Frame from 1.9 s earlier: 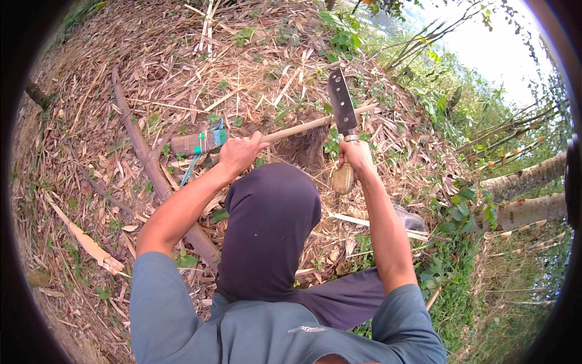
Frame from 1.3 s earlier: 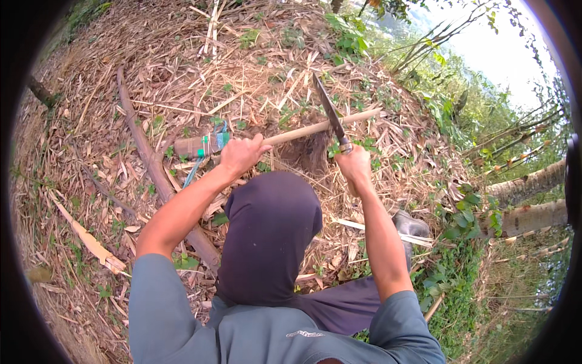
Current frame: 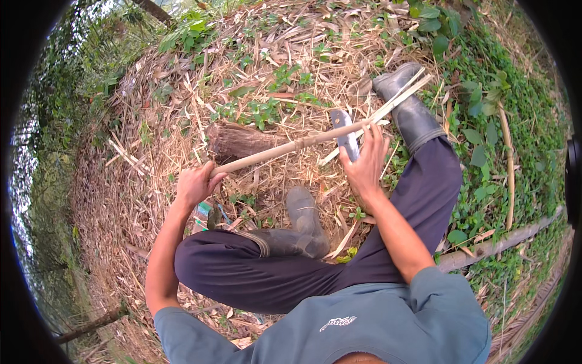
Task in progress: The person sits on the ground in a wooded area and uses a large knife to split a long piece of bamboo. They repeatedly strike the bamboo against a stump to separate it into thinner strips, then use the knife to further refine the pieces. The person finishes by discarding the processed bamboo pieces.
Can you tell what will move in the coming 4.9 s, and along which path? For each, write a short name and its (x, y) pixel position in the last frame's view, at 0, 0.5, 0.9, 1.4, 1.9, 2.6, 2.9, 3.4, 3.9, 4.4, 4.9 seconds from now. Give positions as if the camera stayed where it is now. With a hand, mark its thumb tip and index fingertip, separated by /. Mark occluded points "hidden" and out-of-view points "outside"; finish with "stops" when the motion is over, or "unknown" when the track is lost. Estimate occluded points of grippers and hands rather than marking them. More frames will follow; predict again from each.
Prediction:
large knife with perforated blade: (349, 147) (365, 160) (365, 160) (365, 160) (365, 160) (365, 160) (365, 160) (349, 160) (350, 161) (333, 158) (346, 129)
wide bamboo slat: (284, 149) (294, 157) (292, 151) (283, 139) (308, 138) (240, 97) (232, 115) (305, 205) (311, 202) (319, 201) (317, 197)
short pointed bamboo piece: hidden hidden hidden hidden hidden (304, 145) (387, 78) (374, 90) stops
left hand: (225, 174)/(209, 174) (240, 170)/(222, 168) (244, 166)/(224, 170) (251, 154)/(229, 162) (242, 164)/(221, 172) (213, 100)/(236, 122) (223, 135)/(238, 133) (301, 211)/(306, 211) (308, 209)/(315, 210) (319, 207)/(325, 204) (333, 215)/(331, 209)
right hand: (342, 150)/(363, 127) (320, 157)/(334, 152) (313, 148)/(332, 148) (297, 132)/(312, 126) (338, 133)/(363, 126) (307, 136)/(321, 152) (379, 92)/(398, 76) (350, 193)/(364, 173) (361, 178)/(370, 161) (356, 167)/(363, 160) (354, 151)/(363, 154)

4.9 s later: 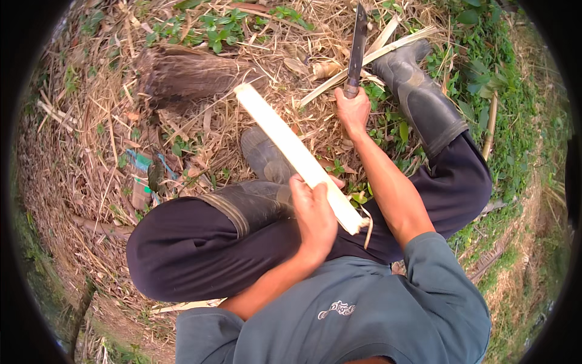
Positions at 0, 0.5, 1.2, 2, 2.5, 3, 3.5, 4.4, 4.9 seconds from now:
large knife with perforated blade: (355, 71) (384, 11) (299, 165) (306, 145) (303, 143) (299, 142) (313, 132) (317, 92) (324, 74)
wide bamboo slat: (298, 157) (303, 143) (303, 182) (295, 157) (314, 155) (321, 154) (289, 131) (298, 138) (304, 143)
long thin forked bamboo strip: (368, 59) (367, 28) (365, 34) stops
left hand: (321, 183)/(318, 175) (314, 170)/(311, 162) (299, 202)/(301, 184) (274, 157)/(286, 163) (229, 162)/(263, 185) (254, 166)/(270, 189) (191, 123)/(220, 151) (263, 95)/(303, 109) (281, 87)/(321, 100)
right hand: (338, 90)/(347, 95) (356, 30)/(361, 37) (328, 184)/(332, 171) (325, 171)/(329, 165) (320, 169)/(325, 162) (317, 165)/(321, 163) (325, 156)/(329, 159) (331, 145)/(332, 143) (337, 140)/(336, 136)

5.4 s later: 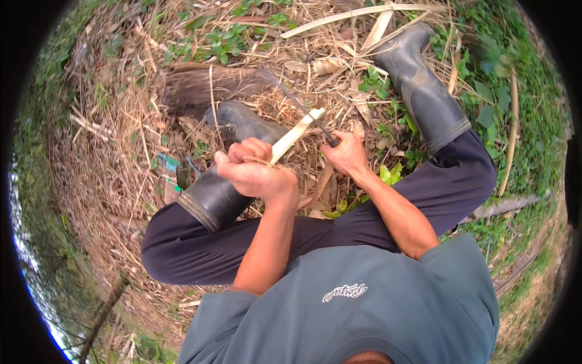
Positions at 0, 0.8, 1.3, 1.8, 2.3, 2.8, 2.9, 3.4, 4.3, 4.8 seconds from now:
large knife with perforated blade: (311, 117) (319, 112) (321, 109) (329, 114) (330, 116) (349, 101) (354, 99) (309, 122) (277, 166) (285, 149)
wide bamboo slat: (286, 142) (278, 95) (297, 84) (271, 78) (260, 85) (273, 76) (276, 76) (300, 152) (294, 146) (308, 139)
left hand: (210, 154)/(243, 165) (185, 74)/(218, 74) (215, 32)/(224, 36) (183, 42)/(216, 36) (256, 65)/(238, 80) (306, 98)/(291, 103) (307, 96)/(292, 102) (280, 194)/(277, 173) (261, 176)/(263, 169) (277, 171)/(268, 157)
right hand: (324, 149)/(330, 150) (327, 140)/(333, 144) (326, 142)/(334, 149) (335, 140)/(343, 147) (330, 137)/(333, 143) (342, 122)/(342, 128) (345, 121)/(346, 127) (336, 146)/(338, 139) (311, 178)/(320, 175) (318, 169)/(327, 166)

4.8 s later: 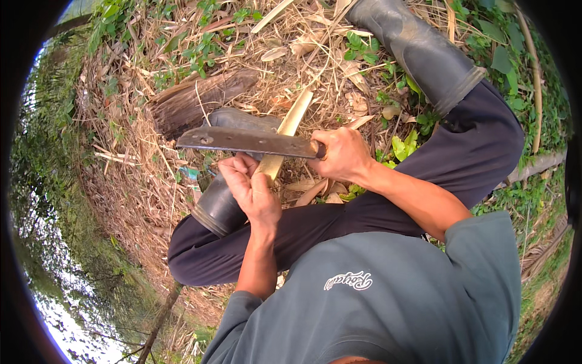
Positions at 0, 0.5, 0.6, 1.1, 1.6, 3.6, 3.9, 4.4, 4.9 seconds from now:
large knife with perforated blade: (275, 145) (287, 129) (284, 127) (296, 122) (304, 107) (328, 98) (332, 91) (291, 96) (318, 92)
wide bamboo slat: (285, 135) (290, 144) (285, 142) (279, 147) (275, 142) (250, 96) (243, 98) (237, 112) (259, 99)
left hand: (261, 174)/(245, 165) (270, 181)/(254, 172) (265, 178)/(249, 169) (257, 171)/(241, 163) (212, 148)/(229, 169) (151, 106)/(172, 101) (149, 123)/(164, 116) (156, 133)/(187, 124) (146, 131)/(181, 112)
right hand: (314, 158)/(323, 153) (320, 145)/(327, 145) (320, 141)/(329, 140) (336, 134)/(337, 130) (339, 128)/(339, 123) (337, 121)/(346, 123) (338, 116)/(345, 120) (314, 126)/(323, 126) (331, 117)/(334, 117)

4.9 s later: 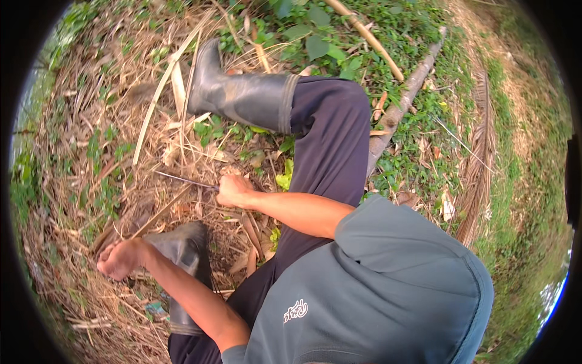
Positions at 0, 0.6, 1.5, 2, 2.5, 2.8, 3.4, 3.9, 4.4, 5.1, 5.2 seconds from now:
large knife with perforated blade: (200, 185) (203, 177) (214, 157) (213, 164) (174, 210) (174, 198) (146, 199) (146, 193) (161, 207) (159, 227) (169, 216)
wide bamboo slat: (158, 215) (150, 209) (152, 214) (153, 218) (151, 240) (158, 235) (156, 214) (162, 211) (169, 230) (182, 207) (183, 208)
left hand: (96, 272)/(112, 250) (95, 240)/(98, 238) (115, 172)/(108, 173) (112, 203)/(109, 203) (145, 256)/(140, 255) (155, 255)/(141, 248) (153, 223)/(141, 219) (157, 219)/(149, 217) (172, 243)/(166, 245) (157, 248)/(153, 244) (164, 246)/(147, 241)
right hand: (220, 198)/(223, 196) (223, 192)/(228, 188) (225, 166)/(233, 168) (226, 175)/(231, 174) (202, 220)/(212, 214) (199, 213)/(208, 207) (181, 223)/(185, 207) (181, 220)/(185, 204) (195, 230)/(196, 215) (197, 236)/(200, 218) (203, 231)/(208, 214)

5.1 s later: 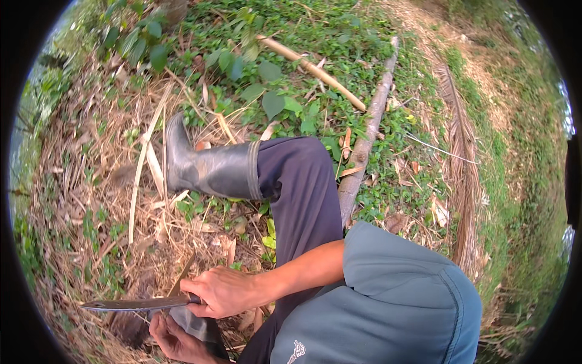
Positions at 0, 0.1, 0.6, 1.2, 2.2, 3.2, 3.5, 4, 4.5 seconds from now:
large knife with perforated blade: (162, 303) (168, 293) (162, 294) (155, 281) (156, 279) (154, 259) (153, 257) (157, 235) (155, 246)
wide bamboo slat: (179, 282) (179, 283) (170, 286) (169, 290) (163, 294) (164, 277) (163, 271) hidden hidden
left hand: (164, 319)/(161, 316) (170, 317)/(154, 314) (169, 304)/(162, 302) (174, 295)/(165, 293) unknown
right hand: (196, 307)/(195, 291) (200, 302)/(201, 287) (196, 303)/(194, 288) (192, 301)/(187, 288) (183, 296)/(184, 283) (179, 281)/(185, 269) (178, 270)/(183, 256) (204, 255)/(203, 247) (207, 266)/(203, 259)

